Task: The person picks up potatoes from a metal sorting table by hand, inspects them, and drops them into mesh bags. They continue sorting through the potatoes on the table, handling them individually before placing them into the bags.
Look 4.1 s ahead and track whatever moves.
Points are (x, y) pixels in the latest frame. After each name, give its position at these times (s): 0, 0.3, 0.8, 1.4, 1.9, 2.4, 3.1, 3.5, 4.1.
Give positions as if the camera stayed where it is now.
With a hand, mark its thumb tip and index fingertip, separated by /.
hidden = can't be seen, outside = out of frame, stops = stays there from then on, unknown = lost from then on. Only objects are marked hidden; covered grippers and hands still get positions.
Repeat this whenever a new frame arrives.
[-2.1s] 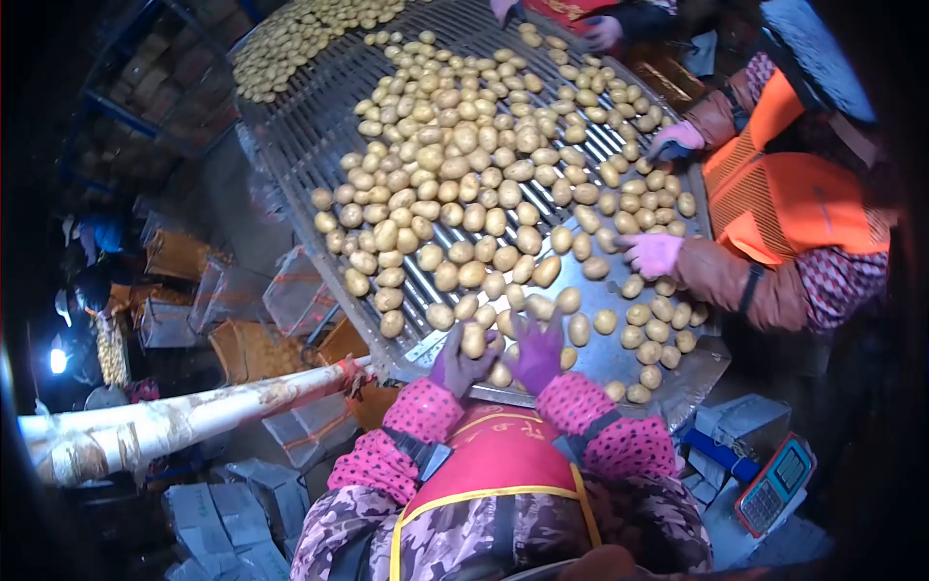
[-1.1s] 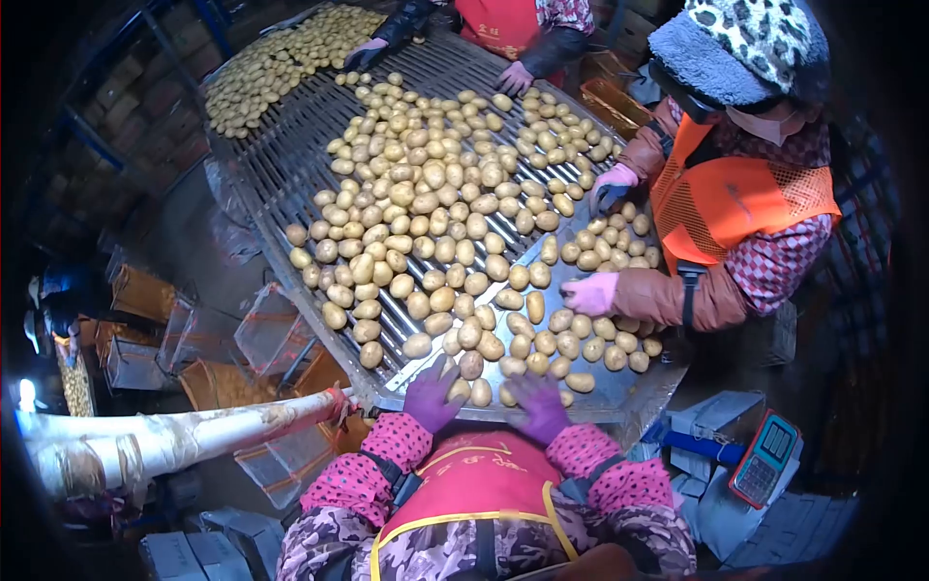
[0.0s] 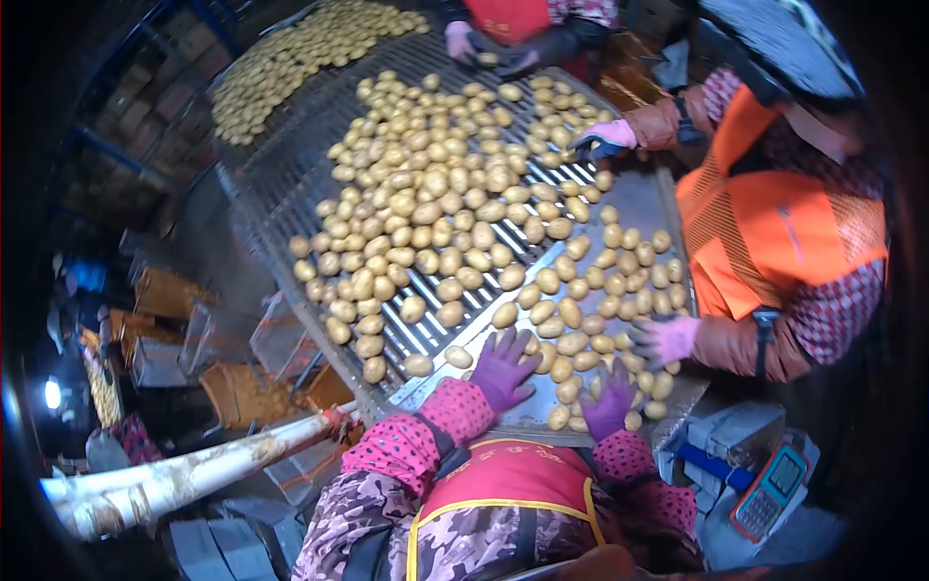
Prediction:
yellow potato: hidden hidden hidden hidden (401, 436) (309, 466) (348, 472) (208, 429) hidden
left hand: (527, 386)/(537, 352) (467, 415)/(470, 385) (421, 383)/(396, 358) (440, 401)/(422, 370) (415, 443)/(414, 435) (309, 466)/(323, 457) (335, 462)/(350, 461) (256, 434)/(267, 436) (427, 435)/(423, 423)
right hand: (577, 393)/(596, 364) (540, 376)/(536, 348) (500, 319)/(494, 292) (459, 329)/(454, 314) (421, 422)/(422, 402) (447, 427)/(441, 415) (450, 426)/(445, 412) (450, 428)/(443, 415) (450, 437)/(450, 426)

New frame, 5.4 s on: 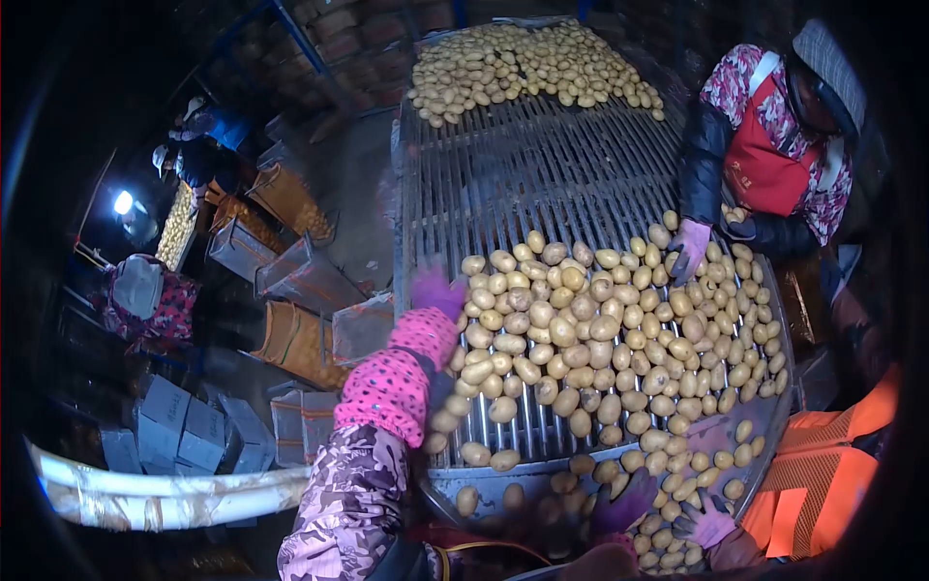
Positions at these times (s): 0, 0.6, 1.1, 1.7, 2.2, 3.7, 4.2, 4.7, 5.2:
handful of brownish potatoes: hidden hidden hidden hidden hidden (517, 504) (483, 522) (472, 566) (487, 540)
left hand: (465, 285)/(444, 261) (480, 352)/(461, 329) (523, 510)/(532, 479) (443, 514)/(453, 490) (457, 534)/(478, 509) (514, 530)/(523, 479) (480, 543)/(496, 506) (468, 578)/(491, 561) (481, 556)/(496, 524)
right hand: (609, 486)/(643, 468) (608, 487)/(641, 469) (584, 495)/(614, 482) (518, 512)/(546, 495) (413, 469)/(413, 450) (549, 528)/(525, 511) (500, 528)/(488, 538) (505, 556)/(483, 566) (504, 576)/(499, 580)

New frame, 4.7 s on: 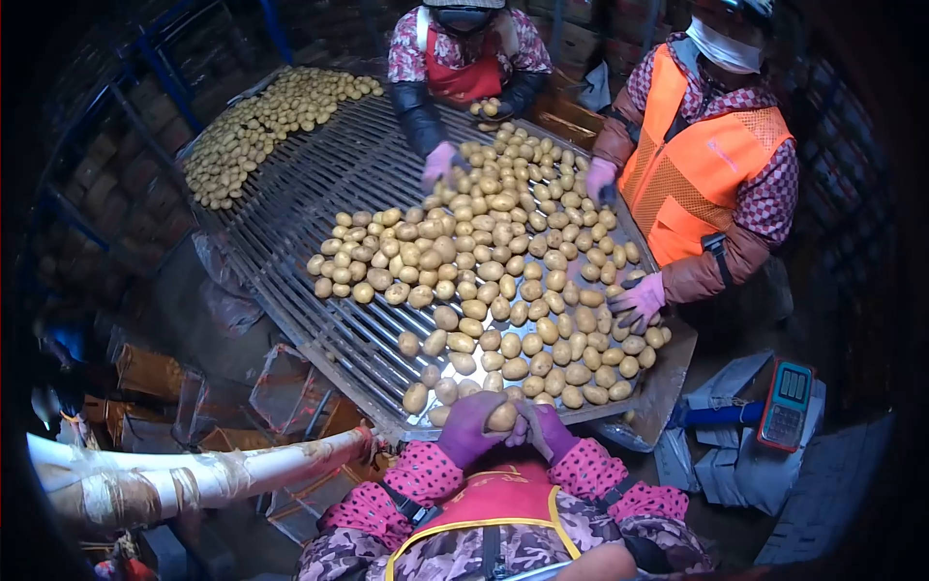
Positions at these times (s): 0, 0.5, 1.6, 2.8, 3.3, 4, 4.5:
handful of brownish potatoes: (501, 417) (492, 403) (427, 381) (437, 387) (438, 387) (432, 384) (454, 387)
left hand: (513, 432)/(505, 395) (502, 414)/(485, 389) (448, 386)/(417, 370) (455, 390)/(420, 376) (457, 388)/(426, 382) (450, 395)/(422, 380) (469, 395)/(448, 368)
right hand: (517, 399)/(515, 424) (541, 420)/(544, 430) (466, 287)/(464, 280) (337, 277)/(322, 261) (358, 261)/(349, 242) (470, 369)/(461, 334) (485, 330)/(478, 307)

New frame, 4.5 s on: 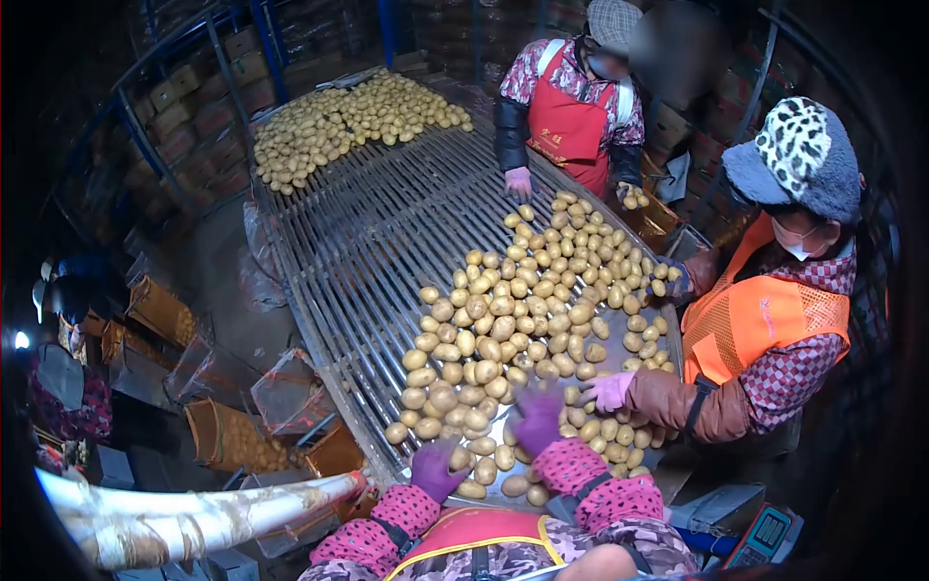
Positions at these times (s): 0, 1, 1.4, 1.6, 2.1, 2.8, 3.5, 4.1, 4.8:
handful of brownish potatoes: (459, 458) (465, 438) (448, 435) (454, 435) (452, 440) (456, 482) (443, 476) (432, 478) (441, 476)
left hand: (470, 469)/(458, 438) (454, 424)/(469, 428) (435, 417)/(460, 417) (446, 418)/(465, 421) (456, 428)/(468, 427) (450, 458)/(468, 457) (427, 454)/(451, 452) (434, 447)/(448, 446) (416, 454)/(448, 450)
right hand: (505, 415)/(506, 391) (524, 432)/(527, 408) (473, 409)/(467, 393) (492, 370)/(492, 362) (504, 342)/(506, 325) (518, 445)/(514, 428) (490, 402)/(492, 385) (431, 400)/(418, 367) (542, 454)/(553, 426)

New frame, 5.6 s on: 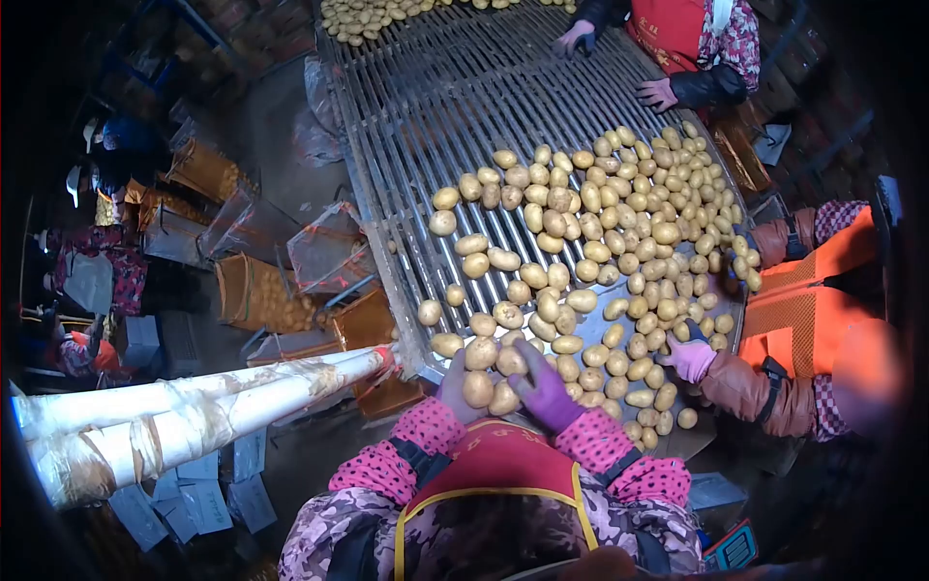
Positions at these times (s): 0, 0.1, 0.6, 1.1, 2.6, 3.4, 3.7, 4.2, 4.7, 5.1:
handful of brownish potatoes: (486, 378) (481, 379) (469, 377) (484, 361) (486, 354) (495, 363) (494, 372) (369, 463) (293, 464) (305, 438)
oblong yellow potato: hidden hidden hidden (552, 265) hidden hidden (582, 411) (481, 464) (388, 466) (386, 460)
yellow potato: hidden hidden hidden hidden (580, 196) (591, 254) (581, 368) (461, 428) (364, 437) (365, 426)
left hand: (482, 352)/(510, 348) (478, 352)/(501, 348) (450, 345)/(479, 339) (464, 334)/(496, 333) (483, 331)/(514, 337) (481, 329)/(507, 334) (487, 345)/(505, 345) (361, 448)/(371, 443) (282, 458)/(282, 458) (293, 423)/(303, 424)
right hand: (515, 375)/(523, 339) (510, 384)/(513, 350) (501, 269)/(500, 255) (560, 254)/(553, 240) (580, 199)/(586, 195) (577, 264)/(589, 241) (586, 379)/(583, 345) (474, 439)/(463, 408) (368, 444)/(367, 417) (370, 439)/(368, 407)

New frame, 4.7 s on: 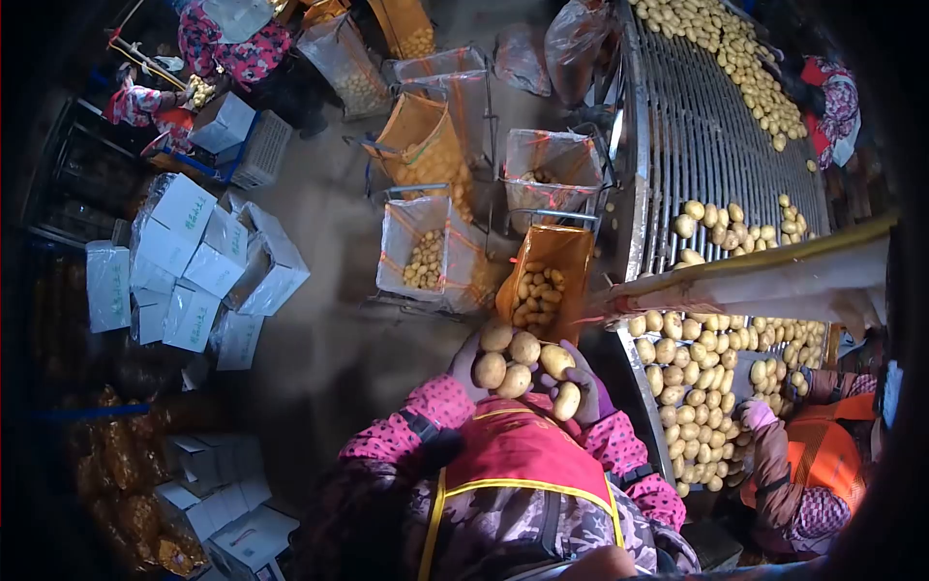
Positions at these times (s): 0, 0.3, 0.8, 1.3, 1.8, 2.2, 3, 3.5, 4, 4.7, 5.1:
handful of brownish potatoes: (507, 360) (519, 336) (521, 330) (533, 350) (551, 341) (561, 354) (665, 393) hidden hidden hidden hidden
oblong yellow potato: (566, 401) (570, 394) (573, 350) (576, 389) (579, 385) (592, 410) hidden hidden hidden hidden hidden
yellow potato: (557, 362) (564, 352) (565, 304) hidden hidden hidden hidden hidden hidden hidden hidden
left hand: (489, 346)/(499, 348) (510, 312)/(530, 320) (515, 308)/(532, 311) (536, 320)/(555, 327) (560, 336)/(566, 330) (560, 340)/(570, 342) (671, 394)/(670, 381) (700, 379)/(716, 363) (674, 408)/(693, 391) (706, 384)/(722, 360) (668, 376)/(687, 353)
right hand: (571, 372)/(561, 343) (577, 368)/(568, 334) (565, 335)/(560, 326) (565, 352)/(559, 333) (582, 339)/(580, 329) (605, 383)/(590, 373) (672, 411)/(672, 397) (724, 391)/(743, 380) (709, 401)/(720, 384) (688, 427)/(705, 419) (669, 460)/(689, 461)

